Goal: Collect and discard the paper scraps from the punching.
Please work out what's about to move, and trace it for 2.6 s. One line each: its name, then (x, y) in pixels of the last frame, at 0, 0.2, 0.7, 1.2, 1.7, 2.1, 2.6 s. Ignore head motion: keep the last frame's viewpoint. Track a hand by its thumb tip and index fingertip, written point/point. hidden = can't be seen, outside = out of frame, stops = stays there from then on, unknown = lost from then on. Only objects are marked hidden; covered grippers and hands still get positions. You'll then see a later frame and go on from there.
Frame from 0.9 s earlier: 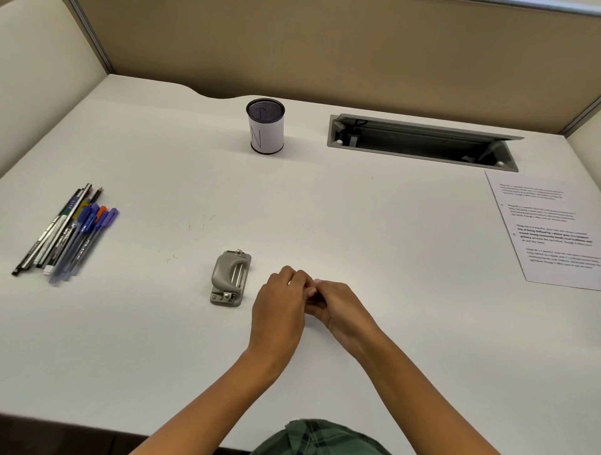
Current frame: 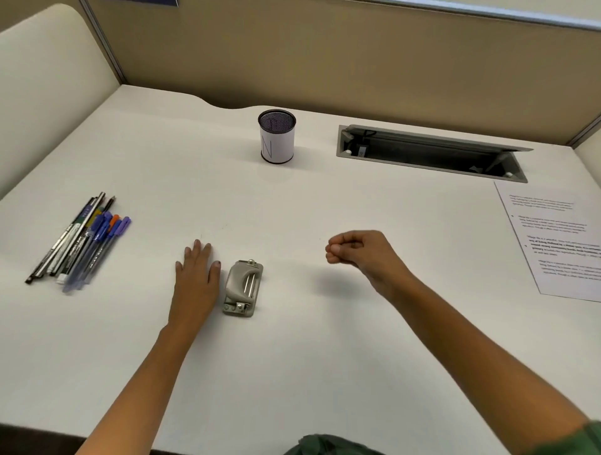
tiny punched paper scraps: (330, 250) (303, 195) (274, 111) hidden hidden hidden hidden
right hand: (333, 249)/(330, 245) (310, 193)/(306, 189) (277, 106)/(279, 103) (279, 103)/(272, 102) (306, 118)/(303, 120) (355, 243)/(363, 220) (362, 263)/(382, 240)

